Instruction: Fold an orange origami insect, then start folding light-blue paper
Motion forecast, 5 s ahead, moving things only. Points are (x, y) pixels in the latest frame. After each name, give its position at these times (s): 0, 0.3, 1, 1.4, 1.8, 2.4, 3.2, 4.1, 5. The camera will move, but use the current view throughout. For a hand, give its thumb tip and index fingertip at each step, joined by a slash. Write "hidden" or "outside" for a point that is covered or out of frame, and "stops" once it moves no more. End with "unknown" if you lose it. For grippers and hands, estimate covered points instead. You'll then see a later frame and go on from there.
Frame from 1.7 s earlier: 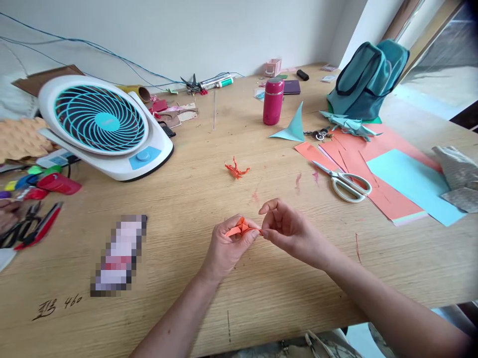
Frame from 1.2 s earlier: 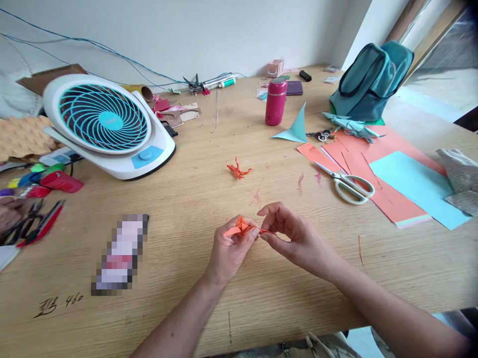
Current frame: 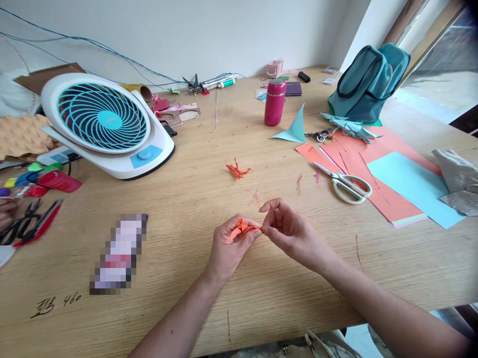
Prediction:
left hand: (262, 228)/(261, 232) (260, 231)/(258, 235) (261, 227)/(261, 233) (259, 227)/(259, 233) (255, 221)/(253, 227) (260, 227)/(258, 229) (257, 227)/(254, 227) (262, 228)/(259, 230) (260, 229)/(258, 234)
right hand: (261, 230)/(261, 215) (260, 231)/(261, 215) (260, 231)/(262, 215) (259, 230)/(261, 214) (267, 231)/(262, 229) (268, 233)/(264, 236) (263, 231)/(264, 234) stops

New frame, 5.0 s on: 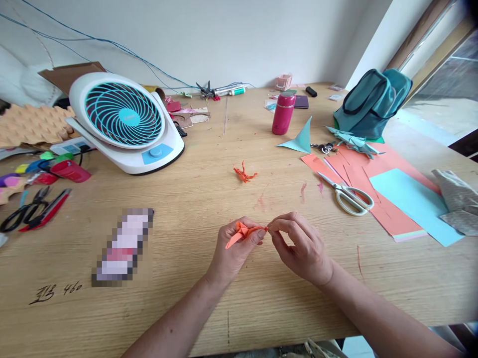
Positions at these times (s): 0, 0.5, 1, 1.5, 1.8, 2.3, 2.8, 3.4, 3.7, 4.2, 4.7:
right hand: (276, 231)/(269, 234) (274, 233)/(269, 237) (270, 235)/(267, 236) (269, 231)/(267, 234) (272, 233)/(268, 236) (273, 232)/(270, 237) (266, 229)/(267, 232) (272, 230)/(267, 235) (272, 232)/(266, 235) (272, 234)/(264, 238) (271, 239)/(263, 240)

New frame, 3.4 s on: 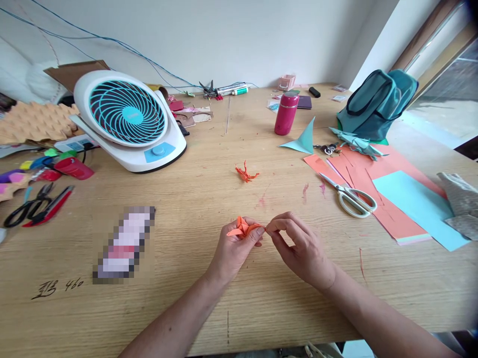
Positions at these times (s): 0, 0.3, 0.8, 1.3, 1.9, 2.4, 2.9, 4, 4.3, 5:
orange origami insect: (243, 228) (242, 228) (242, 231) (242, 232) (241, 229) (243, 227) (247, 229) (257, 222) (260, 222) (266, 224)
left hand: (266, 227)/(262, 236) (265, 228)/(262, 234) (267, 229)/(262, 236) (267, 230)/(263, 236) (263, 226)/(264, 233) (259, 227)/(258, 227) (263, 228)/(263, 231) (264, 225)/(258, 227) (257, 220)/(255, 220) (259, 224)/(260, 222)
right hand: (274, 231)/(269, 235) (274, 232)/(267, 235) (274, 235)/(265, 238) (273, 240)/(265, 240) (263, 230)/(264, 238) (266, 229)/(267, 234) (266, 232)/(267, 234) (258, 230)/(261, 234) (263, 227)/(266, 232) (262, 226)/(268, 234)

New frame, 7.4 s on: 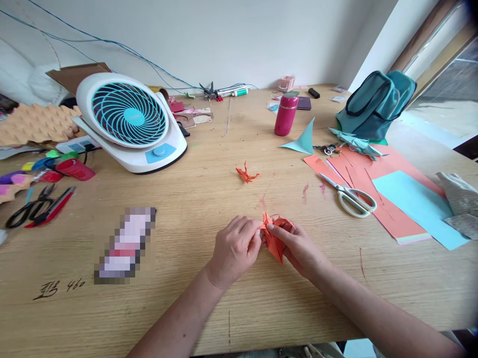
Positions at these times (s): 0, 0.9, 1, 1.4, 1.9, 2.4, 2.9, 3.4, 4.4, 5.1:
orange origami insect: (272, 233) (270, 224) (270, 224) (272, 223) (273, 224) (276, 222) (276, 224) (277, 224) (281, 223) (283, 231)
left hand: (255, 229)/(264, 229) (251, 227)/(261, 229) (250, 227)/(258, 230) (250, 226)/(259, 226) (252, 226)/(260, 231) (261, 232)/(266, 232) (258, 228)/(261, 233) (257, 229)/(263, 235) (267, 232)/(267, 231) (263, 232)/(269, 236)

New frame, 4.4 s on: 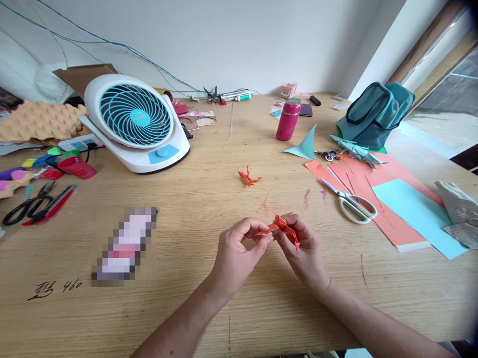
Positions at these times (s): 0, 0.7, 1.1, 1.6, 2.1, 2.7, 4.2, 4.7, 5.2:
orange origami insect: (283, 227) (286, 235) (285, 233) (287, 233) (286, 232) (287, 233) (290, 234) stops
left hand: (270, 236)/(269, 235) (266, 235)/(272, 240) (264, 234)/(270, 236) (268, 235)/(272, 236) (268, 236)/(272, 237) (269, 237)/(273, 238) stops
right hand: (273, 229)/(276, 230) (273, 234)/(274, 234) (275, 235)/(274, 235) (276, 233)/(275, 234) (273, 234)/(278, 237) stops

